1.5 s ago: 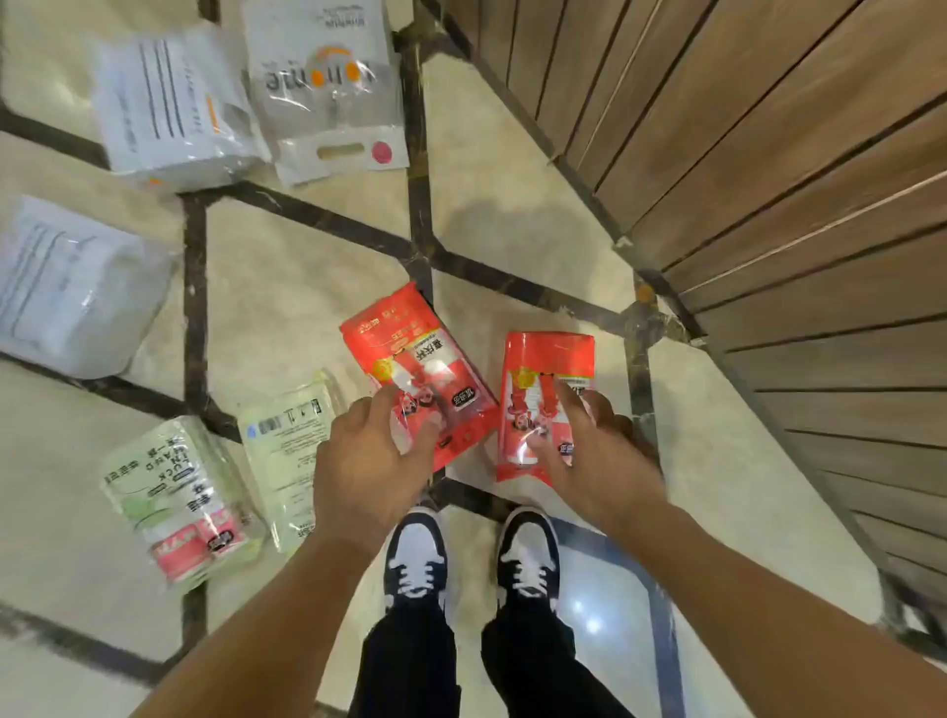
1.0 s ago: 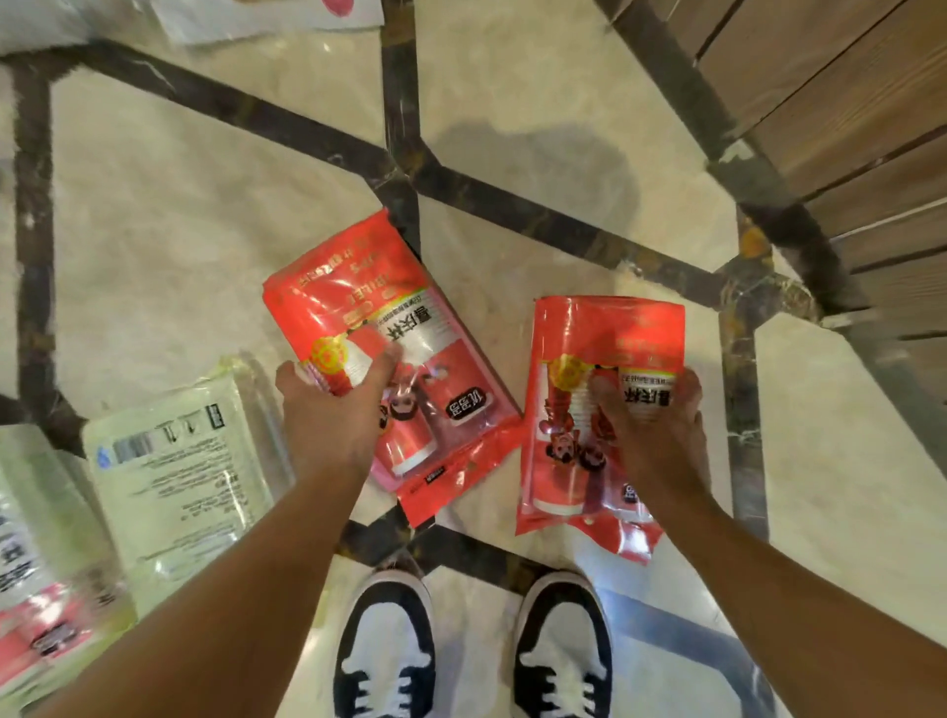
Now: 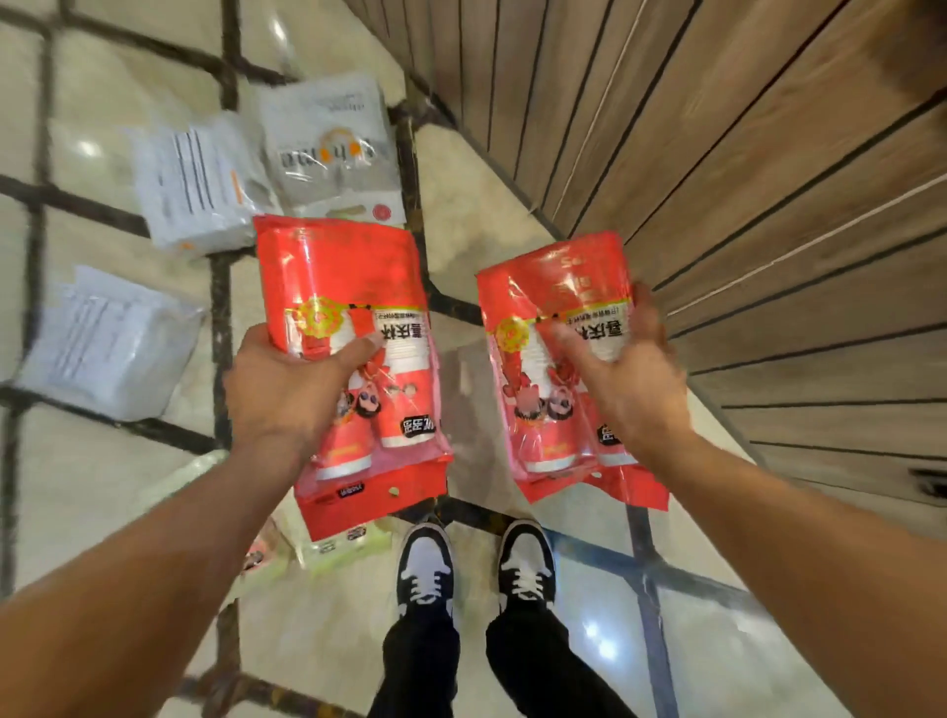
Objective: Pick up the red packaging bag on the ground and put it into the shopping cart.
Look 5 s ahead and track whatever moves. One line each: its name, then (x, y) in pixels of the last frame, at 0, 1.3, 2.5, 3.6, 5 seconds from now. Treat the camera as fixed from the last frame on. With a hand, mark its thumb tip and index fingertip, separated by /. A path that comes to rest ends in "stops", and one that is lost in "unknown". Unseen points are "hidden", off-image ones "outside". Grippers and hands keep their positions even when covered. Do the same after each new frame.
red bag of paper cups: (570, 370) hidden hidden hidden outside

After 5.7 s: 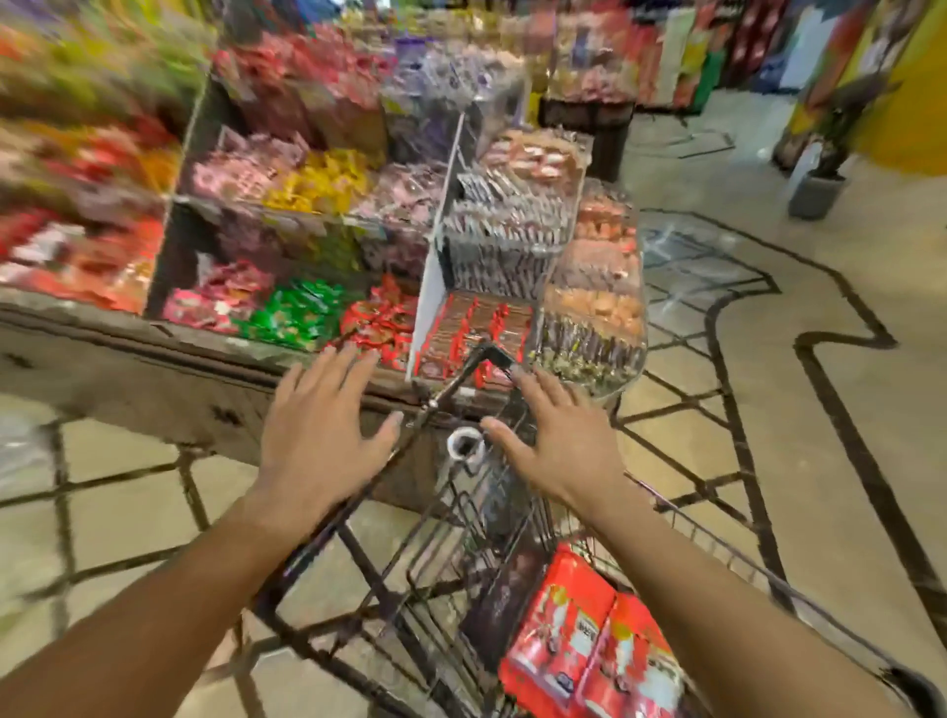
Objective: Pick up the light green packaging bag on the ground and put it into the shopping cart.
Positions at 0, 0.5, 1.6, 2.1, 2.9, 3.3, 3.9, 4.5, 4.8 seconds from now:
left hand: (400, 414)/(368, 358) outside outside outside outside outside outside outside outside
right hand: (485, 415)/(511, 368) outside outside outside outside outside outside outside outside

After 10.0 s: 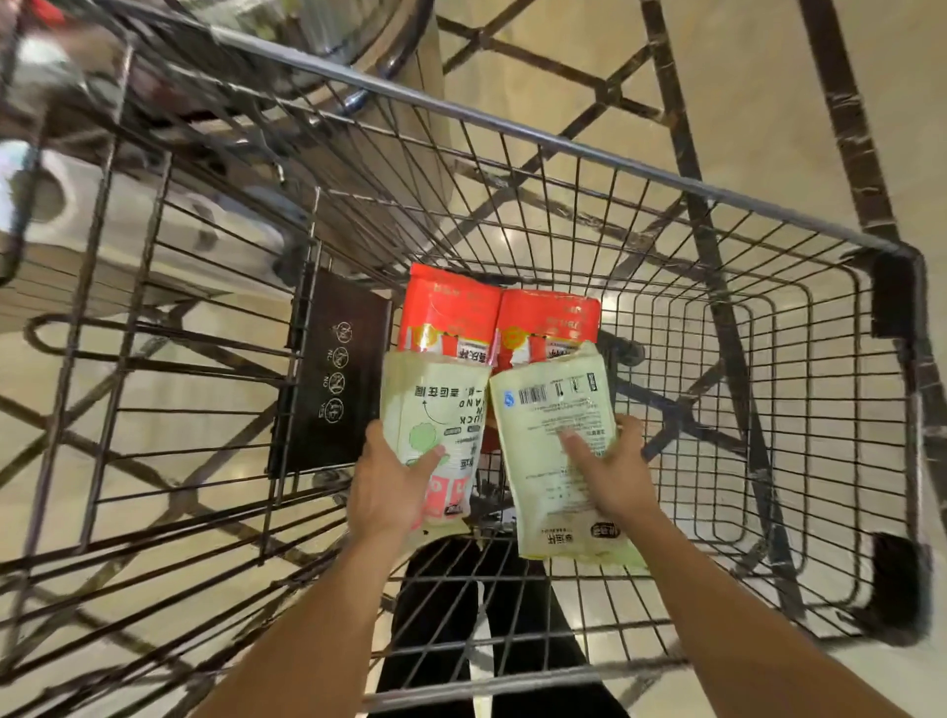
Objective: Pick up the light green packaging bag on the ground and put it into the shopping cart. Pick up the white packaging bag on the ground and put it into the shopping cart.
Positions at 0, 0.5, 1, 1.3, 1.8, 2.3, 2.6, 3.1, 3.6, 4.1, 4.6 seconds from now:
light green bag of paper cups: (432, 441) (415, 455) (381, 543) (381, 543) hidden hidden hidden hidden hidden hidden hidden
light green bag of paper cups: (559, 454) (524, 459) (510, 607) (510, 607) hidden hidden hidden hidden hidden hidden hidden
left hand: (442, 444)/(391, 427) (422, 454)/(367, 437) (326, 375)/(224, 240) unknown
right hand: (564, 434)/(606, 423) (531, 469)/(574, 456) (464, 352)/(526, 251) unknown

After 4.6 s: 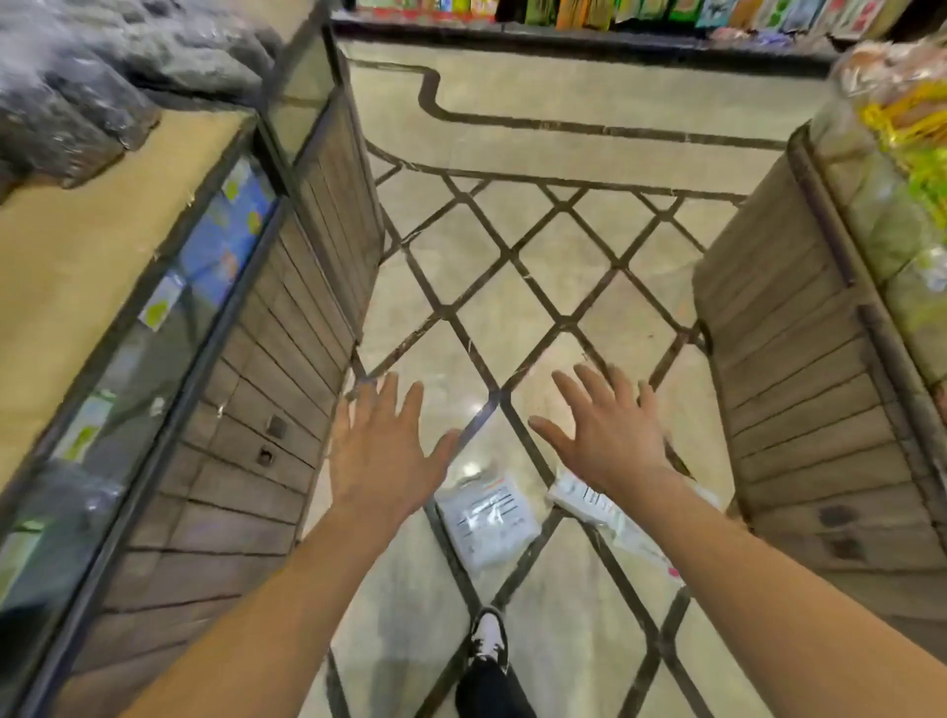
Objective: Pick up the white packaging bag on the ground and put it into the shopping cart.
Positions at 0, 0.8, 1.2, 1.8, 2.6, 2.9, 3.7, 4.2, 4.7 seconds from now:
white bag with black stripes: (487, 521) (483, 519) (486, 524) (533, 410) hidden hidden hidden hidden hidden
left hand: (454, 423)/(418, 380) (471, 518)/(438, 507) (474, 520)/(453, 515) (511, 386)/(494, 371) unknown
right hand: (532, 409)/(557, 370) (486, 506)/(509, 480) (498, 502)/(514, 497) (565, 395)/(584, 392) unknown

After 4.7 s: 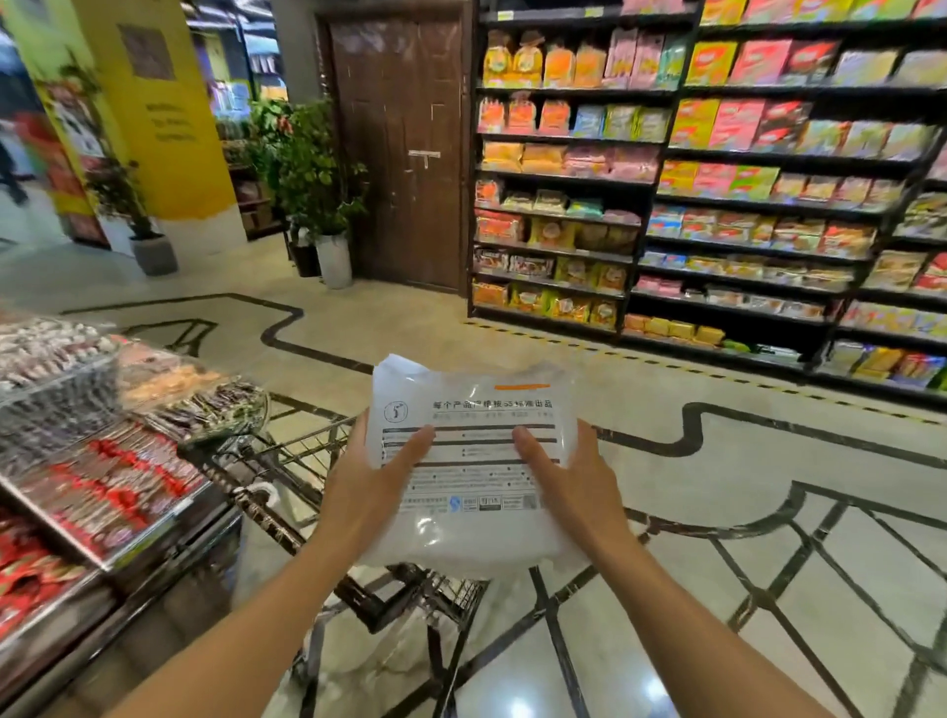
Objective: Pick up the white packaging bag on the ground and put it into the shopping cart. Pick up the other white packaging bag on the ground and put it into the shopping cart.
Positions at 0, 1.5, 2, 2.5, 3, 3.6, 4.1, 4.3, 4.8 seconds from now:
white bag with black stripes: (471, 466) (412, 464) (421, 491) (426, 507) (426, 507) hidden hidden hidden hidden
left hand: (437, 426)/(411, 417) (386, 457)/(368, 490) (406, 471)/(387, 508) (406, 469)/(368, 473) (247, 488)/(156, 485) unknown
right hand: (514, 429)/(540, 420) (415, 443)/(427, 438) (425, 467)/(439, 478) (419, 465)/(412, 446) (288, 461)/(256, 435) unknown

